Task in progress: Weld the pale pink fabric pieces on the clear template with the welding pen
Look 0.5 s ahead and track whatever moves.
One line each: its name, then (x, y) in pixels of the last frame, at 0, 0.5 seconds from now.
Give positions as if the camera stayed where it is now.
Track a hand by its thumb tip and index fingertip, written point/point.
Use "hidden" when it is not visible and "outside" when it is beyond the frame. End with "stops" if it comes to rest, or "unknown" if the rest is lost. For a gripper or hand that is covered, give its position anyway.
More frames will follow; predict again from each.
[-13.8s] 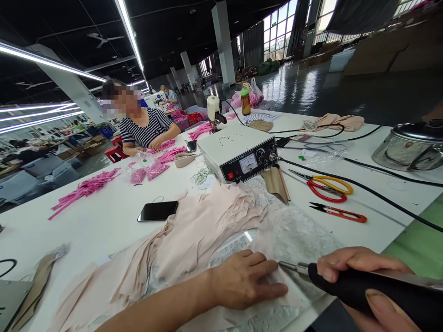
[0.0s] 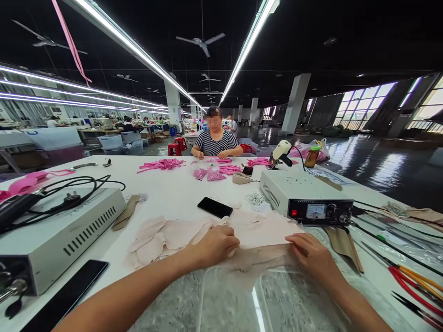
pale pink fabric piece: (263, 240) (254, 300)
left hand: (235, 245)/(232, 253) (208, 323)/outside

